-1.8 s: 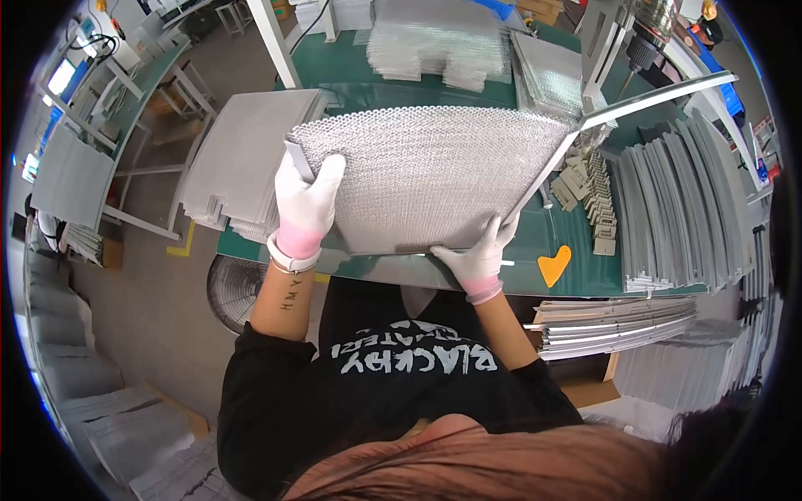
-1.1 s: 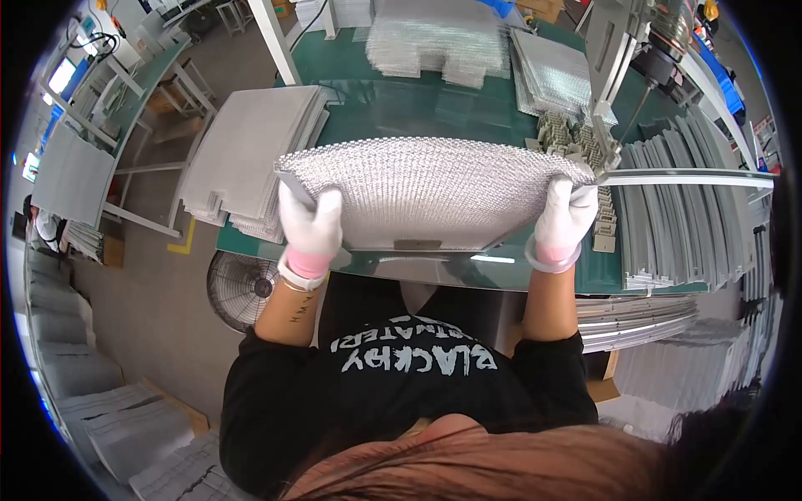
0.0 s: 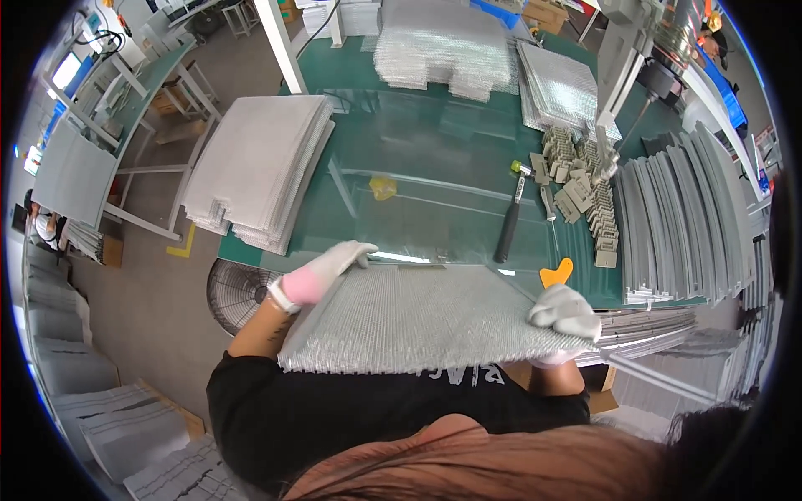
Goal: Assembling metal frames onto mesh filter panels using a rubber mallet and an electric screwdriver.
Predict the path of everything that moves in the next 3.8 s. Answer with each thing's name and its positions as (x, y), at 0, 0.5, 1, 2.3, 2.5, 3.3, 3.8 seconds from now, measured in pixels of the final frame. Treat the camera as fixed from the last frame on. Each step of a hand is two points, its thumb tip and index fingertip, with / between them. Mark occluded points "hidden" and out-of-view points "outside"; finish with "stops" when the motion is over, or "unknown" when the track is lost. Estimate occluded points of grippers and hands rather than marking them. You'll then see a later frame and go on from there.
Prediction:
metal-framed mesh filter panel: (429, 321) (429, 265) (432, 233) (407, 238) (403, 230) (414, 232) (368, 180)
black-handled rubber mallet: (513, 214) (513, 214) (513, 214) hidden hidden hidden (529, 202)
left hand: (365, 277)/(372, 262) (338, 266)/(334, 253) (329, 212)/(326, 197) (349, 190)/(287, 165) (342, 176)/(298, 159) (336, 180)/(318, 156) (502, 201)/(523, 200)
right hand: (548, 340)/(555, 323) (565, 270)/(558, 256) (552, 215)/(591, 160) (471, 206)/(400, 173) (471, 196)/(399, 162) (474, 203)/(421, 161) (504, 224)/(520, 202)

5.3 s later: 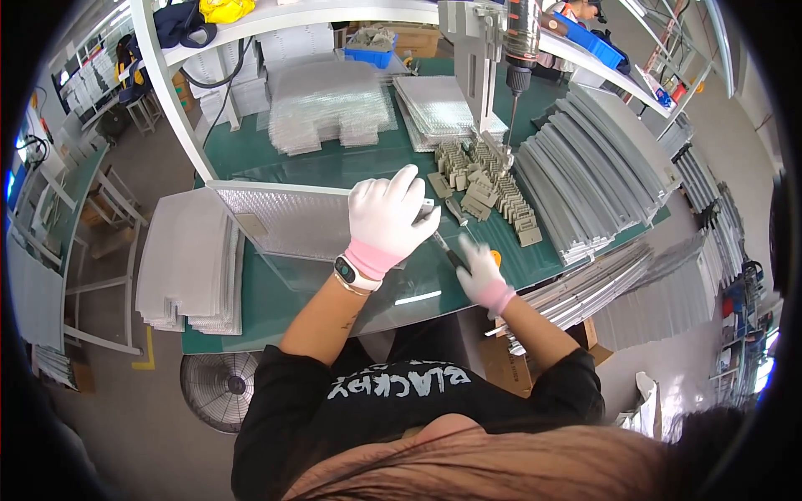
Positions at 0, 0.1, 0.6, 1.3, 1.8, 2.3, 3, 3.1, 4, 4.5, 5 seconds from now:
metal-framed mesh filter panel: (320, 223) (313, 227) (315, 220) (312, 213) (289, 220) (302, 217) (348, 306) (350, 316) (419, 350) (420, 348) (415, 337)
orange electric screwdriver with grey screw feeder: (521, 35) (521, 35) (475, 55) (438, 64) (431, 77) (446, 88) (461, 80) (454, 90) (472, 133) (495, 96) (429, 89)
left hand: (431, 211)/(420, 185) (432, 211)/(414, 200) (426, 196)/(414, 196) (425, 204)/(419, 198) (422, 213)/(427, 197) (420, 220)/(420, 202) (325, 316)/(310, 295) (320, 278)/(300, 251) (401, 337)/(394, 325) (406, 330)/(396, 319) (408, 317)/(396, 299)
right hand: (467, 257)/(472, 227) (497, 193)/(518, 163) outside (424, 46)/(423, 30) (440, 65)/(390, 28) (464, 83)/(410, 40) (463, 51)/(441, 19) (456, 67)/(437, 28) (466, 126)/(460, 122) (498, 73)/(485, 66) (463, 255)/(460, 200)

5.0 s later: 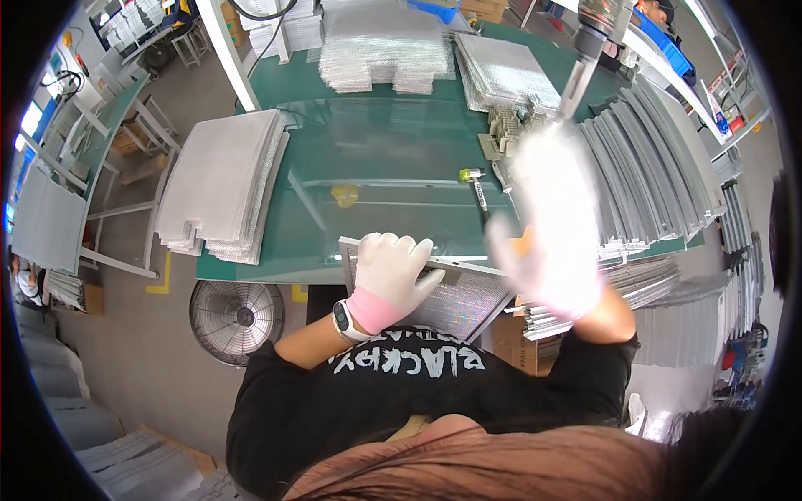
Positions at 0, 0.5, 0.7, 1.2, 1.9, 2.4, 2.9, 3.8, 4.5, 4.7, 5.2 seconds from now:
metal-framed mesh filter panel: (441, 296) (445, 299) (445, 310) (444, 314) (456, 318) (458, 326) (452, 303) (433, 271) (712, 170) (691, 149) (690, 142)
orange electric screwdriver with grey screw feeder: (599, 19) (599, 19) (599, 19) (586, 64) (515, 153) (530, 160) (566, 104) outside stops
notched grey mesh sheet: (215, 173) (215, 173) (215, 173) (215, 173) (215, 173) (215, 173) (215, 173) (215, 173) (229, 158) (215, 158) (221, 109)
left hand: (440, 273)/(432, 250) (440, 280)/(434, 266) (436, 289)/(419, 279) (436, 299)/(436, 280) (446, 303)/(452, 278) (447, 319)/(449, 277) (441, 288)/(435, 266) (474, 229)/(468, 205) (230, 201)/(197, 188) (218, 205)/(188, 194) (234, 231)/(205, 185)
right hand: (517, 217)/(530, 155) (466, 283)/(470, 245) (539, 223)/(566, 178) (595, 5)/outside (479, 183)/(487, 103) (495, 215)/(474, 156) (557, 112)/(532, 64) (511, 254)/(503, 185) (744, 208)/(739, 200) (726, 206)/(725, 211) (609, 233)/(617, 215)

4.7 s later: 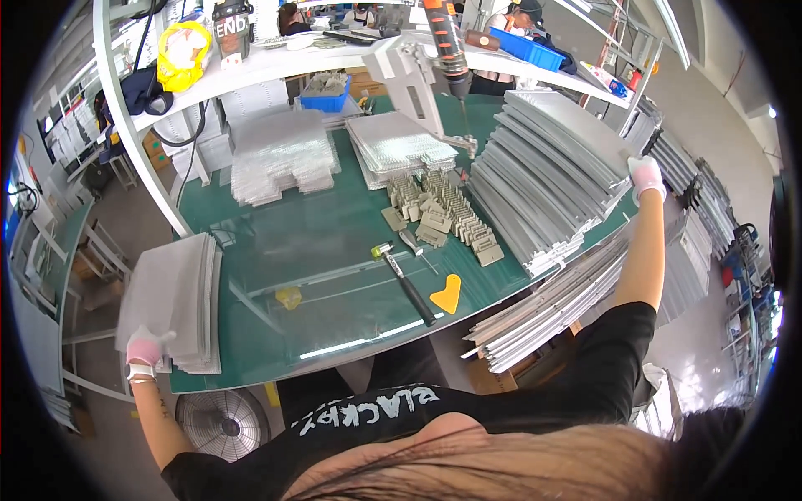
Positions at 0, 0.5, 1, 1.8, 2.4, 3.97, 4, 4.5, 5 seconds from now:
notched grey mesh sheet: (160, 291) (153, 251) (300, 294) (302, 284) (307, 294) hidden hidden hidden hidden
notched see-through mesh sheet: (282, 144) (282, 144) (282, 144) (274, 136) (303, 275) (309, 288) stops
notched shiny silver mesh sheet: (399, 138) (399, 138) (399, 138) (399, 138) (399, 138) (389, 138) (391, 134) (387, 142) (298, 162)
left hand: (173, 333)/(147, 326) (188, 351)/(157, 316) (315, 336)/(296, 309) (315, 319)/(293, 294) (285, 332)/(252, 312) (292, 338)/(275, 313) (292, 337)/(276, 312) (292, 339)/(275, 312) (314, 294)/(302, 271)
right hand: (632, 158)/(634, 162) (509, 251)/(510, 233) (339, 266)/(330, 251) (326, 116)/(329, 96) (368, 297)/(369, 271) (385, 159)/(407, 152) (385, 156)/(407, 149) (394, 166)/(411, 154) (354, 259)/(396, 207)

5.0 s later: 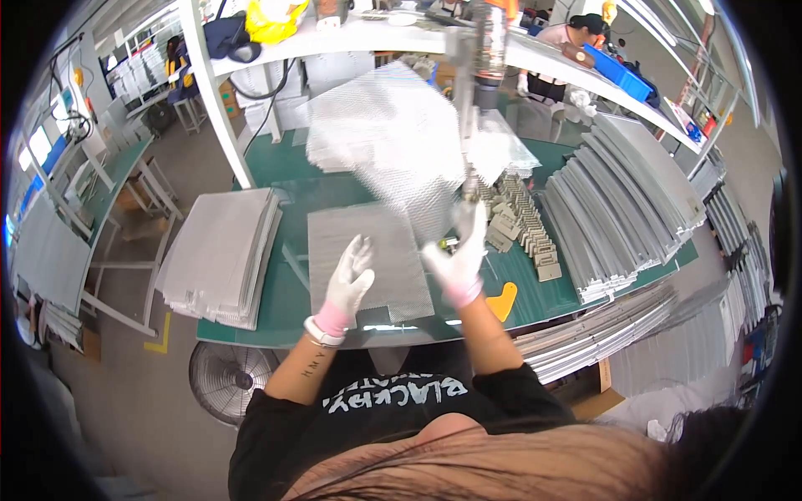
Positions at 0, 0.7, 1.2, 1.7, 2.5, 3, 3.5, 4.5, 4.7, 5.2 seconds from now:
notched shiny silver mesh sheet: (391, 138) (364, 260) (364, 262) (369, 272) (376, 289) (376, 290) (376, 290) (392, 301) (389, 299) (383, 277)
olive-grey plastic latch: hidden hidden hidden (502, 239) (384, 368) (388, 360) (386, 357) (427, 364) (425, 360) (384, 311)
left hand: (376, 272)/(368, 247) (343, 302)/(319, 272) (342, 303)/(320, 277) (344, 320)/(333, 285) (363, 360)/(372, 362) (377, 359)/(386, 365) (377, 360)/(391, 361) (422, 347)/(428, 319) (414, 344)/(423, 320) (391, 307)/(403, 288)
right hand: (425, 246)/(476, 203) (420, 292)/(434, 255) (418, 291)/(425, 267) (501, 246)/(502, 235) (389, 374)/(377, 372) (396, 365)/(390, 367) (415, 349)/(409, 356) (439, 350)/(430, 348) (419, 352)/(415, 352) (413, 375)/(413, 356)

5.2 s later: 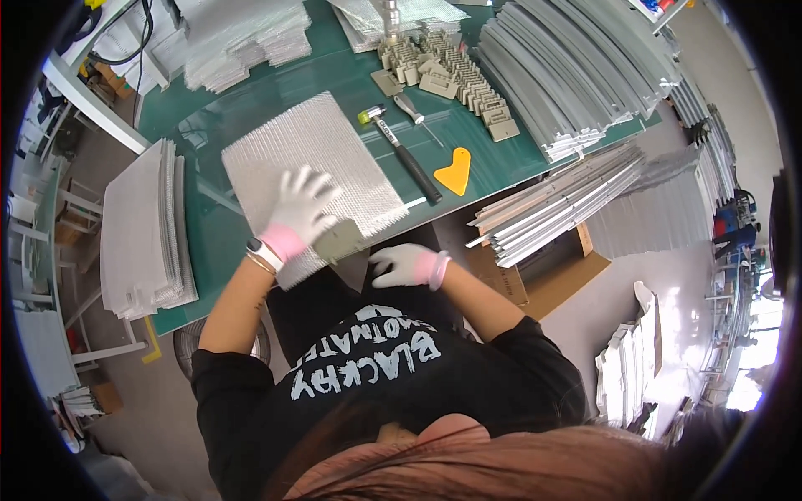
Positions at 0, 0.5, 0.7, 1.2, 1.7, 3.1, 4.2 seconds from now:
notched shiny silver mesh sheet: (311, 182) (300, 168) (300, 168) (300, 168) (300, 168) (295, 170) (277, 134)
olive-grey plastic latch: (338, 240) (338, 240) (338, 240) (338, 240) (338, 240) (285, 283) (267, 227)
long aluminium frame strip: hidden (479, 226) (424, 236) (420, 329) (407, 242) (394, 230) (390, 233)
left hand: (329, 213)/(337, 187) (400, 290)/(397, 277) (344, 258)/(361, 240) (242, 296)/(285, 296) (262, 213)/(231, 191) (342, 217)/(356, 234) (342, 157)/(343, 154)
right hand: (379, 283)/(375, 259) (366, 291)/(366, 284) (370, 293)/(366, 287) (636, 170)/(620, 171) (356, 139)/(366, 134) (375, 217)/(375, 190) (378, 212)/(374, 183)

